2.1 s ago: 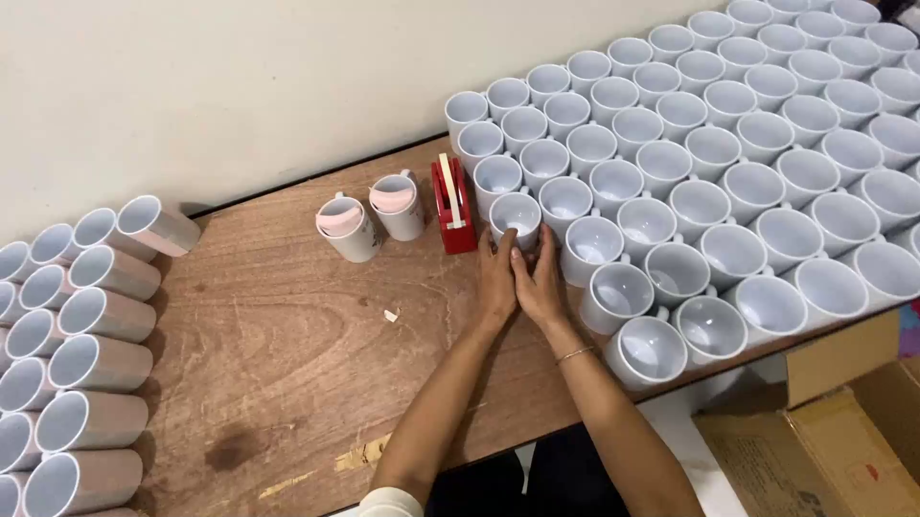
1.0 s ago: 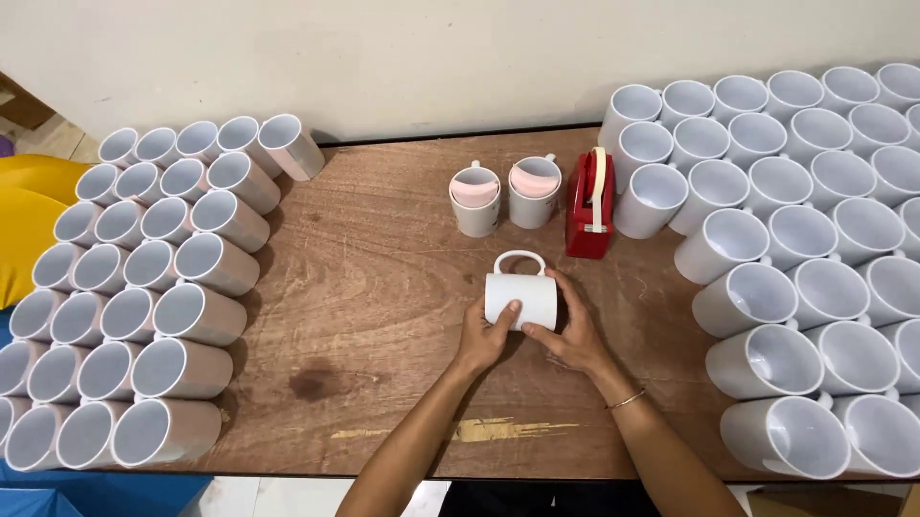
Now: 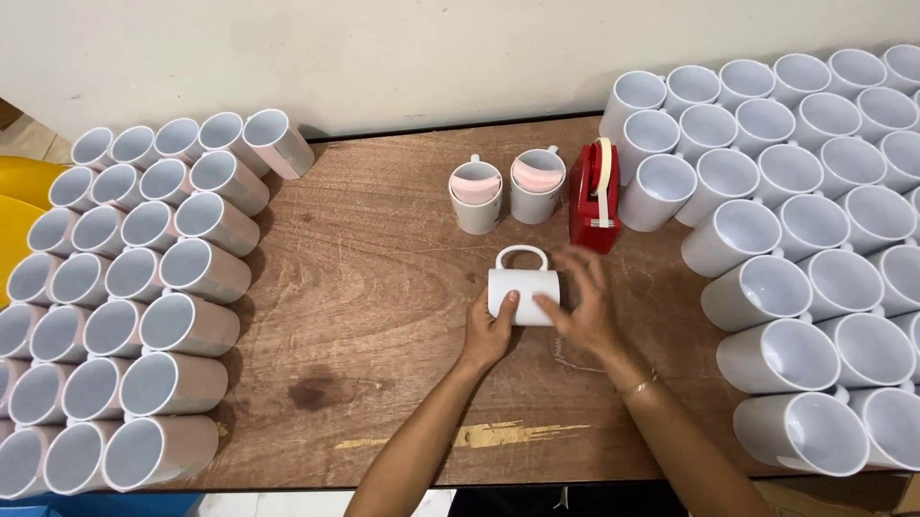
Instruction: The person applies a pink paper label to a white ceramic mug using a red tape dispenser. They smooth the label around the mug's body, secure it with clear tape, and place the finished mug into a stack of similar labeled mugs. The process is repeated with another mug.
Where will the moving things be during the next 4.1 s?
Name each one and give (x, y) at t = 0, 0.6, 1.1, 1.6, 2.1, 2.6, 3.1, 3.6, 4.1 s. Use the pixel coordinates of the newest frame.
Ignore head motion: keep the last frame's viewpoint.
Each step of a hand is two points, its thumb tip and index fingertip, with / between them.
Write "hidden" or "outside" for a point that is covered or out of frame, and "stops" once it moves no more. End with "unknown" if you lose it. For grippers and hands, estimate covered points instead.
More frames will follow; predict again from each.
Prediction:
pink paper label: hidden hidden (470, 183) (471, 172) (476, 154) (546, 284) (532, 296) (529, 304) (531, 304)
left hand: (518, 292)/(518, 301) (516, 288)/(517, 294) (519, 286)/(516, 293) (516, 286)/(516, 292) (516, 285)/(516, 292) (489, 292)/(515, 282) (524, 294)/(521, 293) (528, 293)/(527, 302) (536, 296)/(531, 309)
right hand: (536, 295)/(555, 257) (482, 163)/(471, 155) (479, 177)/(475, 175) (483, 169)/(475, 153) (495, 145)/(491, 121) (531, 272)/(517, 244) (545, 320)/(558, 276) (539, 324)/(548, 277) (541, 327)/(551, 281)

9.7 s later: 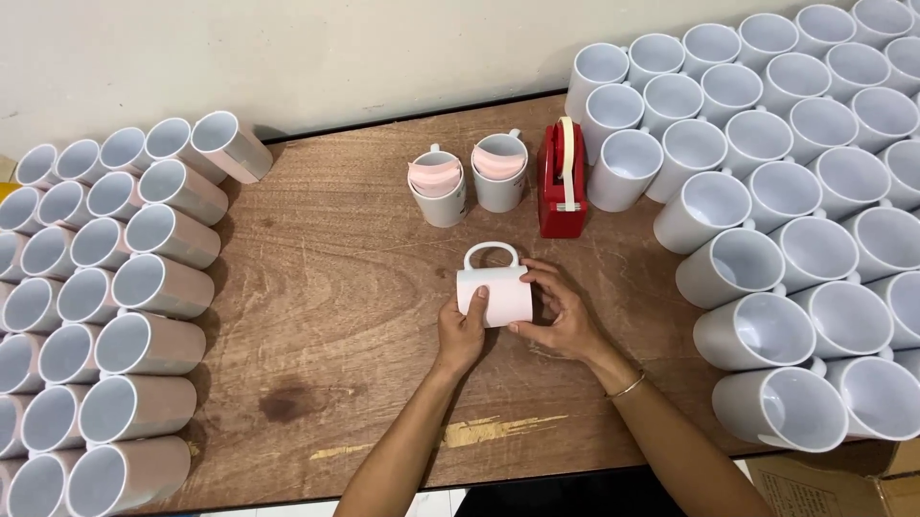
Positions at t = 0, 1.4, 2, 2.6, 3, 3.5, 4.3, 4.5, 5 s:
small piece of tape: hidden hidden (569, 214) (567, 219) (568, 223) (550, 258) (537, 278) (533, 281) (513, 289)
left hand: (486, 282)/(490, 298) (484, 282)/(489, 300) (483, 283)/(488, 301) (486, 284)/(489, 303) (484, 287)/(489, 305) (499, 300)/(495, 319) stops
right hand: (510, 330)/(521, 279) (569, 197)/(577, 186) (567, 212)/(584, 199) (567, 217)/(591, 203) (567, 223)/(590, 211) (550, 257)/(557, 243) (542, 277)/(555, 262) (537, 282)/(542, 258) (518, 293)/(517, 290)

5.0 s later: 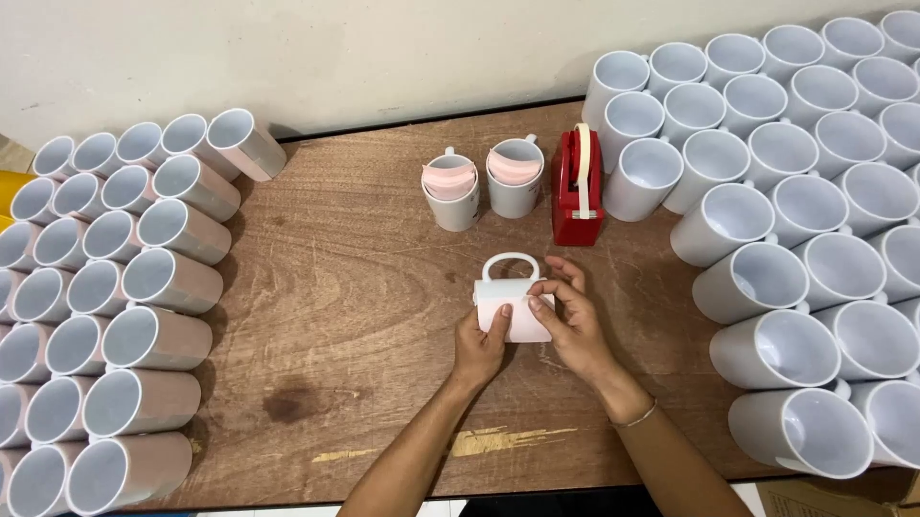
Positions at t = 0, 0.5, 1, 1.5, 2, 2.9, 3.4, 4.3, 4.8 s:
pink paper label: (515, 319) (514, 317) (515, 319) (514, 318) (512, 318) (506, 311) (508, 308) (507, 292) (508, 292)
right hand: (532, 301)/(531, 298) (523, 302)/(522, 297) (523, 301)/(521, 295) (523, 300)/(521, 294) (515, 303)/(520, 282) (509, 299)/(508, 283) (511, 326)/(521, 285) (515, 323)/(529, 268) (517, 324)/(531, 269)

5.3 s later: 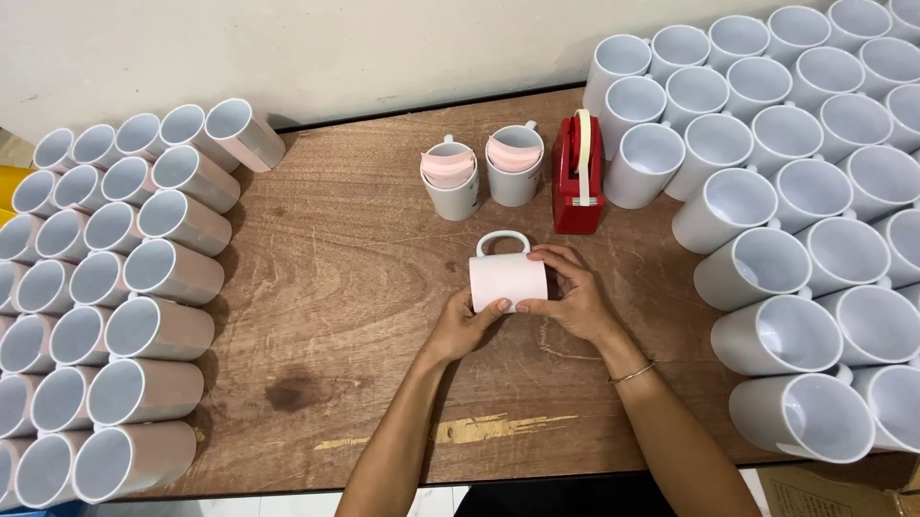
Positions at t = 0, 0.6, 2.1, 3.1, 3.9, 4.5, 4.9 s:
small piece of tape: hidden hidden (585, 214) (520, 300) (517, 300) (564, 265) (567, 254)
right hand: (518, 310)/(531, 257) (594, 202)/(598, 194) (585, 216)/(606, 195) (524, 300)/(548, 281) (519, 300)/(535, 291) (538, 285)/(550, 275) (522, 307)/(549, 261)

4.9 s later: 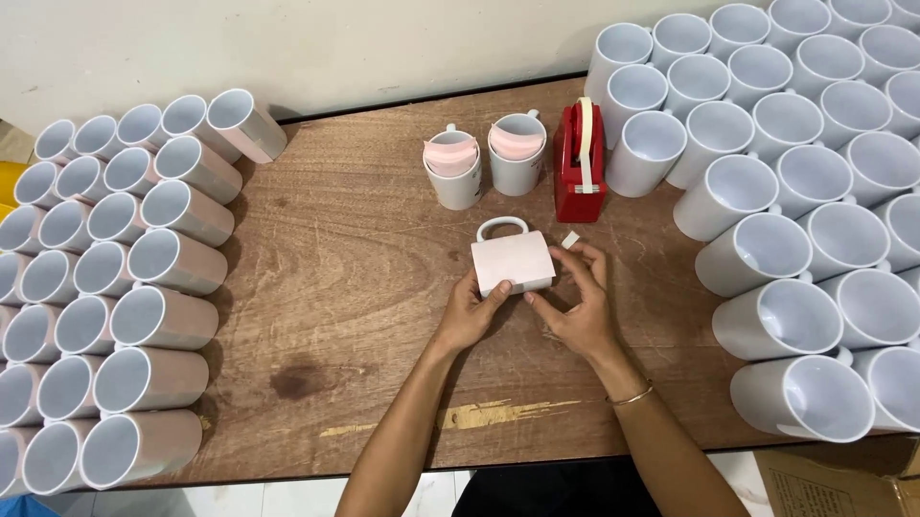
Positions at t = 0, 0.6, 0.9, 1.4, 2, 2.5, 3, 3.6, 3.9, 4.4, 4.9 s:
small piece of tape: (571, 240) (554, 235) (557, 232) (572, 227) (571, 231) (520, 288) (518, 284) (519, 282) hidden hidden hidden
right hand: (526, 293)/(553, 247) (541, 258)/(544, 261) (536, 289)/(541, 275) (538, 283)/(548, 249) (538, 282)/(552, 246) (526, 292)/(541, 283) (522, 286)/(539, 282) (522, 285)/(536, 286) (524, 282)/(545, 287) (516, 283)/(556, 264) (520, 293)/(558, 268)

